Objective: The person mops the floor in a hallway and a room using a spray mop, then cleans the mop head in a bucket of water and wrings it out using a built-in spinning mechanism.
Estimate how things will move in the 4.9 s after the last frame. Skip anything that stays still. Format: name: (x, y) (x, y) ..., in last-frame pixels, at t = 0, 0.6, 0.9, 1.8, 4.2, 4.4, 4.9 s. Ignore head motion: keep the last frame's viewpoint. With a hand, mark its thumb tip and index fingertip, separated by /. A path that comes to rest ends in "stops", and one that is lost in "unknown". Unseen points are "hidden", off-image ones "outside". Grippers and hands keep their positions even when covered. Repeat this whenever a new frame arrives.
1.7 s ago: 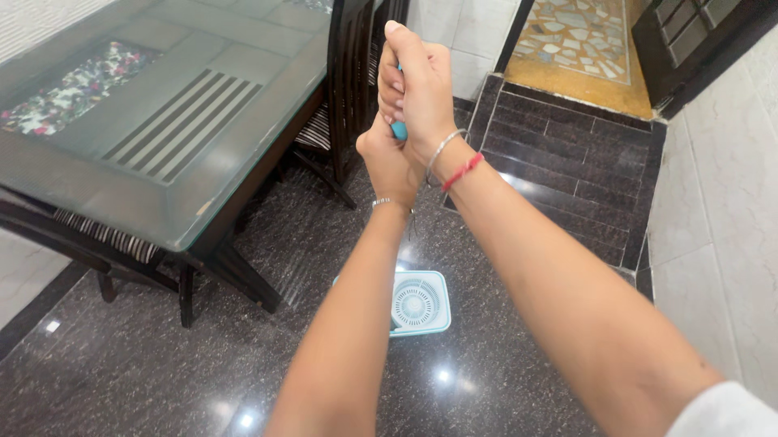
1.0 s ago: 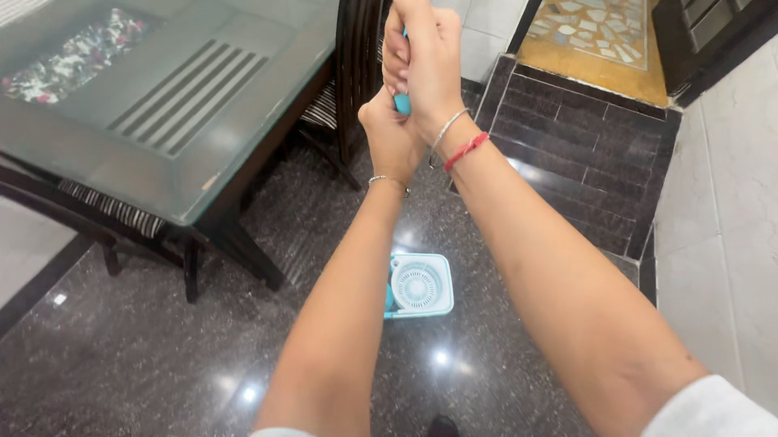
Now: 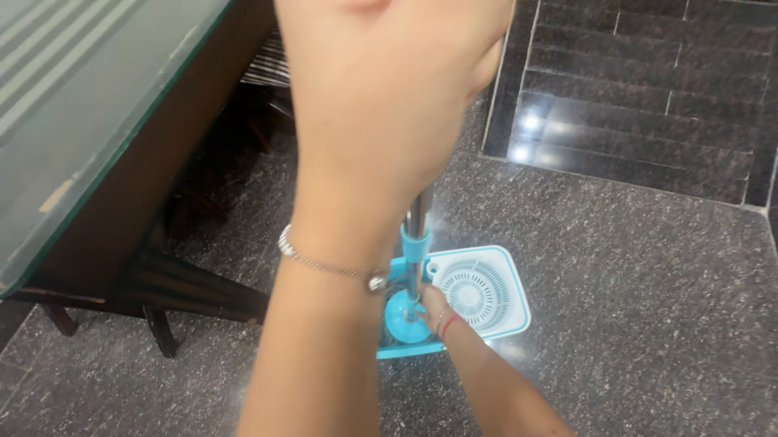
turquoise spin mop with steel pole: (416, 218) (391, 201) (392, 218) (403, 130) (327, 161) (318, 143) (365, 109)
left hand: outside/(466, 29) (434, 67)/(419, 130) (438, 56)/(410, 133) (457, 90)/(441, 134) (398, 325)/(373, 285) (399, 312)/(379, 273) (382, 296)/(392, 264)
right hand: (413, 282)/(408, 284) (391, 268)/(389, 273) (382, 272)/(375, 281) (402, 263)/(396, 260) outside outside outside

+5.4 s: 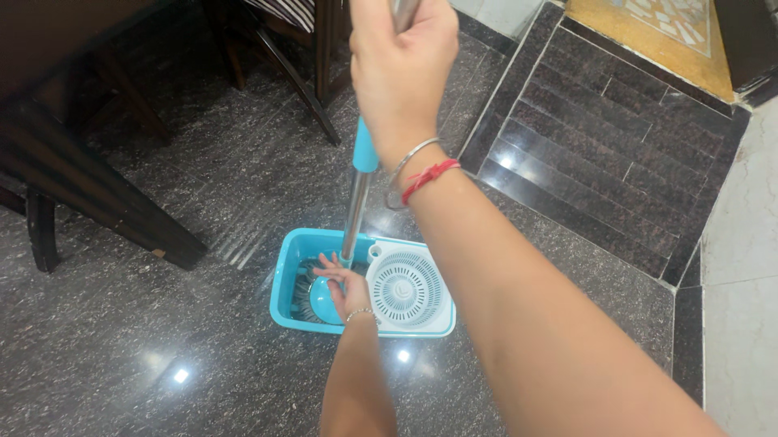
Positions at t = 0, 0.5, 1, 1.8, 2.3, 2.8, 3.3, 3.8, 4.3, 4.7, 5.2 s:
turquoise spin mop with steel pole: (366, 148) (383, 139) (386, 107) (413, 148) (406, 142) (425, 144) (442, 159) (483, 145) (449, 104) (465, 144) (497, 177)
left hand: (326, 277)/(335, 253) (337, 275)/(331, 265) (312, 259)/(311, 262) outside outside unknown
right hand: outside/(370, 34) outside/(405, 34) unknown

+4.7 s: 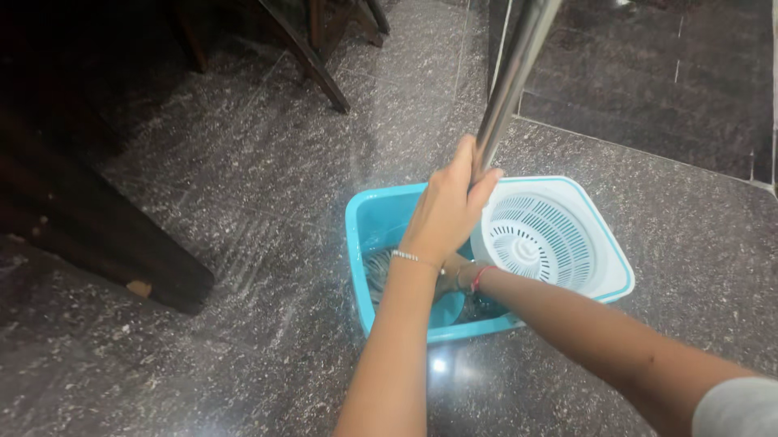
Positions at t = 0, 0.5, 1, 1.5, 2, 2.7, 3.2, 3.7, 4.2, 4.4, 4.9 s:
turquoise spin mop with steel pole: (501, 109) (548, 140) (486, 121) (457, 198) (460, 211) (449, 220) (557, 49) outside hidden hidden hidden
left hand: (497, 173)/(476, 159) (514, 194)/(499, 171) (476, 190)/(465, 150) (509, 75)/(484, 60) (524, 121)/(508, 64) (517, 144)/(503, 42) (590, 74)/(549, 17) outside unknown
right hand: (432, 305)/(415, 271) (430, 325)/(423, 275) (408, 331)/(410, 275) (413, 291)/(417, 278) (399, 299)/(390, 282) (399, 306)/(392, 284) (541, 116)/(514, 118) unknown

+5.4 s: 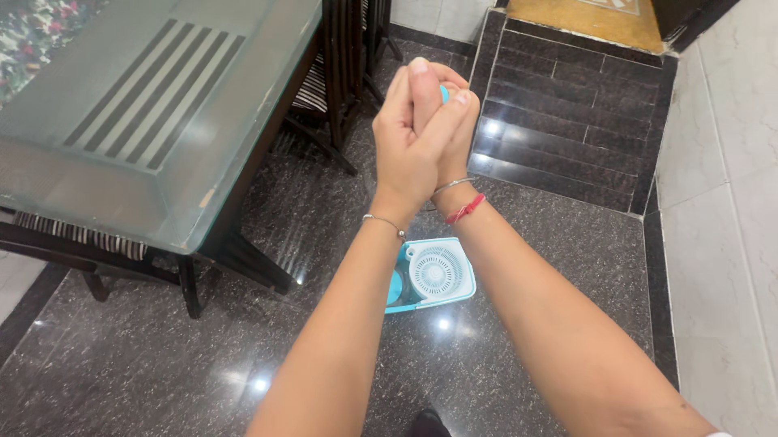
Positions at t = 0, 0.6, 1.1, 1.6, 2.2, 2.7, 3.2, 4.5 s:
turquoise spin mop with steel pole: (406, 237) (405, 214) (407, 183) (402, 200) (382, 103) (385, 148) (417, 151) (395, 243)
left hand: (458, 96)/(454, 89) (455, 95)/(451, 91) (463, 57)/(455, 57) (440, 88)/(434, 87) (391, 93)/(389, 90) (394, 136)/(389, 134) (427, 145)/(423, 142) (407, 146)/(407, 148)
right hand: (414, 67)/(411, 106) (422, 71)/(410, 99) (432, 40)/(419, 65) (413, 75)/(403, 97) (365, 92)/(374, 120) (366, 139)/(378, 168) (402, 143)/(400, 160) (390, 157)/(397, 178)

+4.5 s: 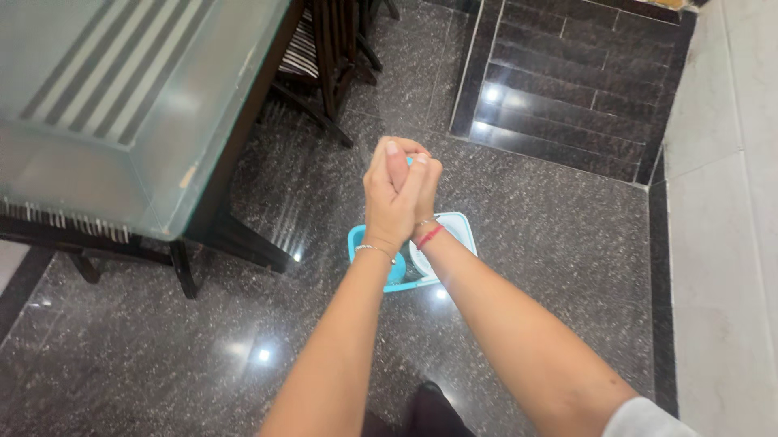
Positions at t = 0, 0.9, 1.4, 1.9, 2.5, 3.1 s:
turquoise spin mop with steel pole: (400, 261) (405, 246) (519, 136) (568, 154) (544, 215) (527, 234)
left hand: (419, 153)/(418, 154) (498, 75)/(491, 69) unknown
right hand: (398, 153)/(406, 176) (458, 33)/(438, 71) outside outside outside (569, 48)/(542, 78)

